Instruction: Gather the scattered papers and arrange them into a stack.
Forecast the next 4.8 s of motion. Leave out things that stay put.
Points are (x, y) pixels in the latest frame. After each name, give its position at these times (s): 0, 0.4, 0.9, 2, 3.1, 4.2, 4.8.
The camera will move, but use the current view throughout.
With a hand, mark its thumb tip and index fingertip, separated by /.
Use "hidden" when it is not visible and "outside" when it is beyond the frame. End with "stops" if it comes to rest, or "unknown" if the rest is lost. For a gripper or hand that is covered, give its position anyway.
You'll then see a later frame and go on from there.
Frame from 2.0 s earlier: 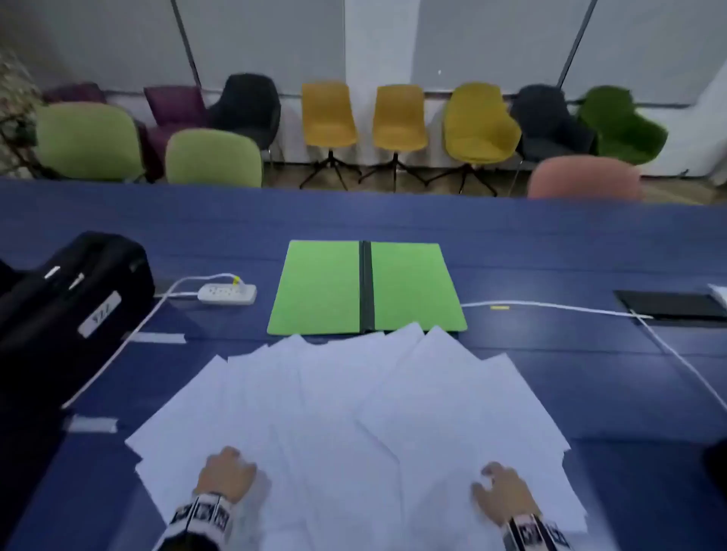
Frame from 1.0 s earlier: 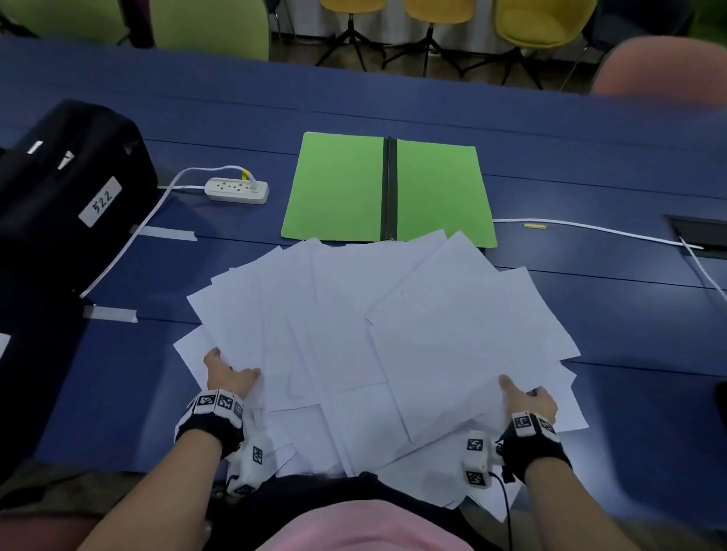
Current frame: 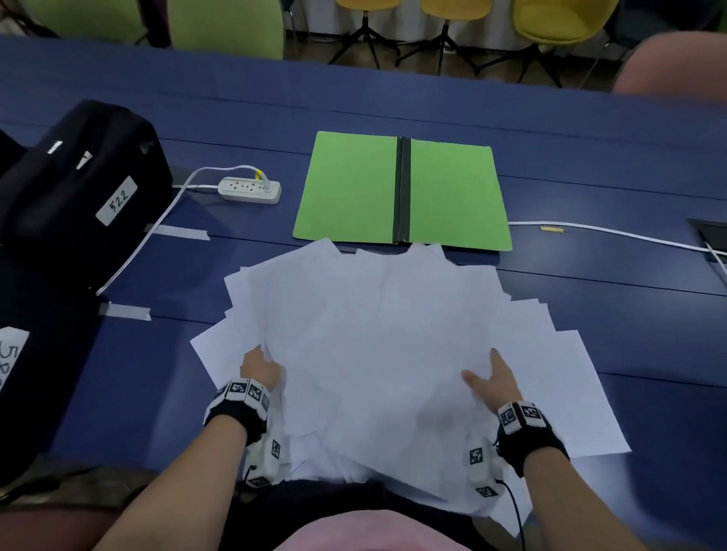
white paper sheets: (384, 364) (376, 364) (370, 367) (386, 367) (388, 367) (418, 362) (435, 354)
left hand: (267, 357)/(273, 365) (262, 370)/(270, 373) (285, 359)/(264, 359) (293, 354)/(263, 357) (303, 361)/(291, 366) (313, 373)/(315, 376) (320, 377)/(321, 382)
right hand: (466, 370)/(485, 352) (445, 372)/(452, 358) (429, 378)/(427, 372) (476, 379)/(473, 373) (536, 414)/(574, 444) (567, 391)/(579, 389) (662, 314)/(667, 289)

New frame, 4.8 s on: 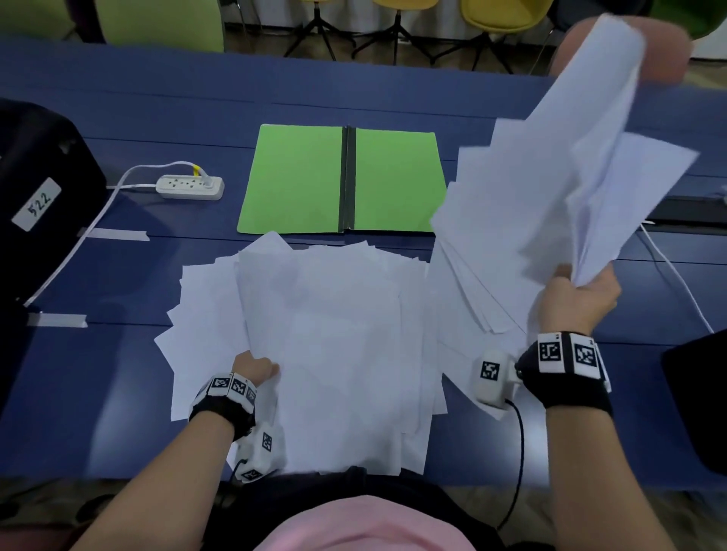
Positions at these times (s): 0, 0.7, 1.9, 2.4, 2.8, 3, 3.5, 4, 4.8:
white paper sheets: (375, 335) (339, 357) (337, 354) (339, 353) (337, 349) (336, 354) (336, 354) (338, 352) (329, 333)
left hand: (268, 369)/(268, 374) (288, 334)/(253, 351) (290, 347)/(280, 349) (282, 341)/(285, 349) (269, 336)/(277, 340) (267, 331)/(271, 343) (228, 347)/(187, 364) (233, 345)/(217, 352) (178, 261)/(177, 241)
right hand: (567, 277)/(571, 253) (424, 380)/(441, 381) (430, 365)/(453, 365) (446, 358)/(443, 342) (412, 332)/(436, 332) (426, 352)/(455, 349) (446, 361)/(448, 361) (419, 361)/(445, 359) (424, 364)/(445, 357)

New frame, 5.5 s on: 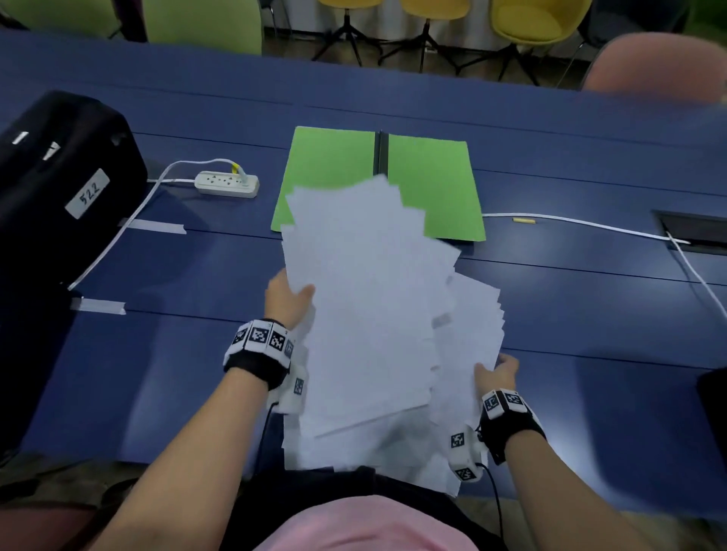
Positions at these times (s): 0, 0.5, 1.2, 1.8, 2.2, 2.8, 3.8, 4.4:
white paper sheets: (381, 329) (388, 359) (383, 357) (379, 353) (374, 356) (371, 359) (396, 246) (368, 358)
left hand: (312, 286)/(306, 273) (290, 331)/(290, 338) (291, 324)/(291, 333) (328, 341)/(312, 332) (328, 348)/(304, 345) (332, 349)/(304, 348) (327, 275)/(330, 277) (321, 342)/(277, 329)
right hand: (477, 366)/(495, 363) (453, 364)/(465, 364) (431, 364)/(454, 364) (421, 356)/(432, 350) (409, 373)/(426, 362) (412, 374)/(426, 366) (445, 304)/(452, 287) (408, 371)/(419, 368)

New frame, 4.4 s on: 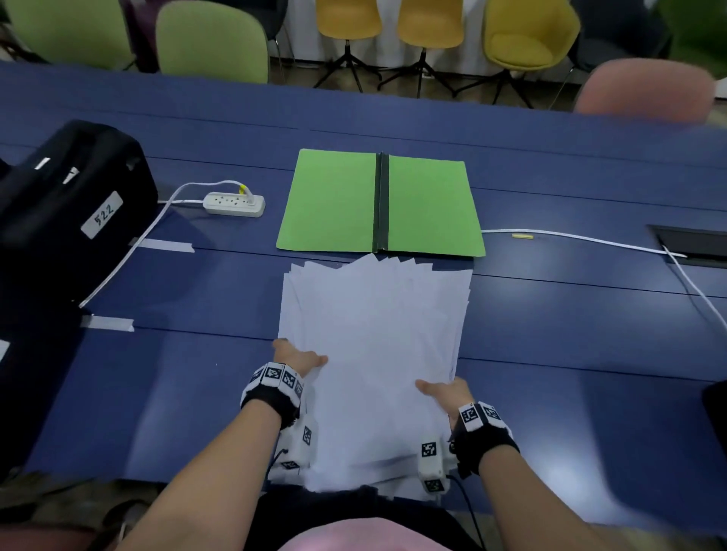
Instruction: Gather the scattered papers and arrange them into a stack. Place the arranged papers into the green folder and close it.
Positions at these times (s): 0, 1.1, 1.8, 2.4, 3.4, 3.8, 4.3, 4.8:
white paper sheets: (373, 373) (382, 373) (384, 353) (392, 253) (403, 264) (409, 278) (406, 296) (420, 247)
left hand: (325, 357)/(282, 344) (322, 356)/(291, 345) (332, 352)/(323, 334) (351, 266)/(331, 270) (339, 290)/(335, 265) (352, 291)/(359, 265) (337, 312)/(348, 290) (362, 264)/(360, 234)
right hand: (412, 385)/(423, 383) (419, 390)/(436, 384) (428, 387)/(429, 375) (445, 299)/(454, 284) (450, 312)/(459, 291) (445, 311)/(447, 293) (443, 328)/(446, 310) (472, 275)/(481, 269)

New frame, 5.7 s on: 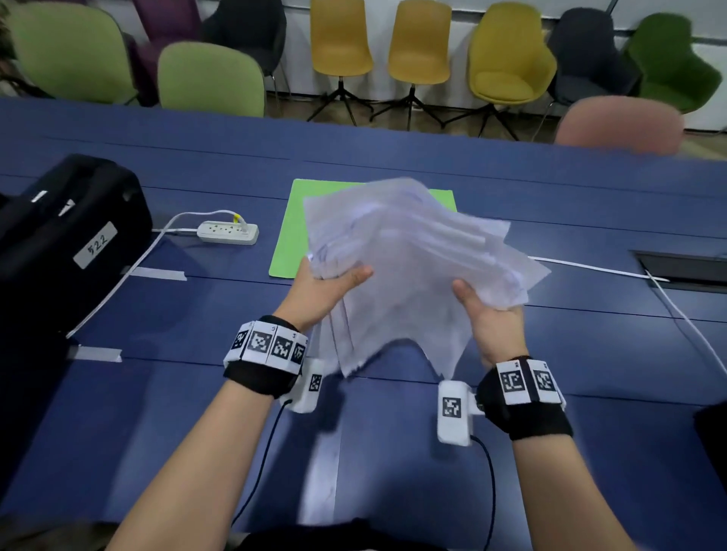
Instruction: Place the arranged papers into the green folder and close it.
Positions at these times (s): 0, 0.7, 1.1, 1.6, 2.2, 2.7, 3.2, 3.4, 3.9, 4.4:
white paper sheets: (403, 273) (394, 294) (398, 303) (394, 302) (398, 302) (404, 304) stops
left hand: (366, 272)/(364, 243) (335, 234)/(323, 232) (345, 232)/(330, 229) (349, 234)/(330, 242) (342, 232)/(336, 243) (382, 251)/(348, 254) (376, 240)/(346, 249) (373, 242)/(350, 258) (374, 238)/(347, 251) (381, 241)/(351, 253)
right hand: (456, 283)/(474, 268) (440, 310)/(443, 287) (442, 314)/(449, 298) (441, 312)/(449, 296) (457, 292)/(462, 287) (476, 260)/(476, 272) (484, 267)/(482, 272) (478, 262)/(478, 261) (490, 270)/(486, 269) (475, 267)/(476, 269)

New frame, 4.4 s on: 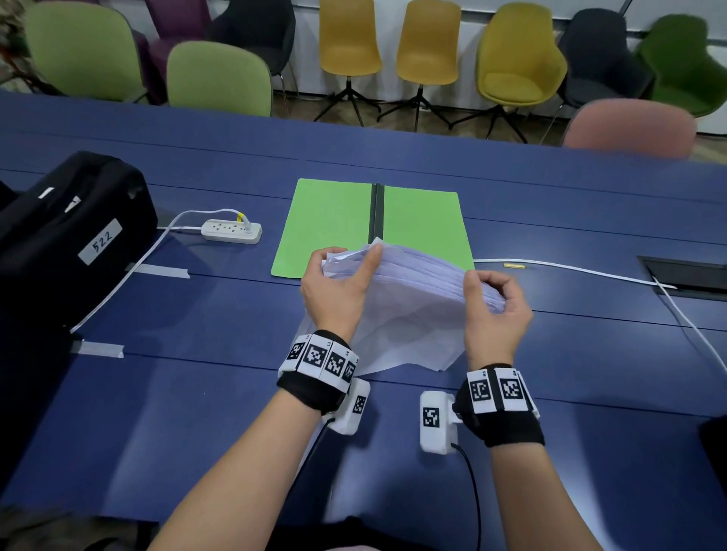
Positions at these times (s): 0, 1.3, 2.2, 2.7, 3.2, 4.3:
white paper sheets: (404, 303) (401, 307) (407, 306) (368, 319) (400, 342) (391, 289)
left hand: (380, 244)/(350, 255) (364, 236)/(339, 236) (365, 300)/(358, 263) (359, 268)/(357, 274) (311, 324)/(287, 299) (336, 281)/(335, 274)
right hand: (475, 271)/(476, 274) (436, 331)/(446, 295) (459, 298)/(470, 289) (434, 304)/(443, 288) (469, 330)/(472, 328) (458, 314)/(467, 307)

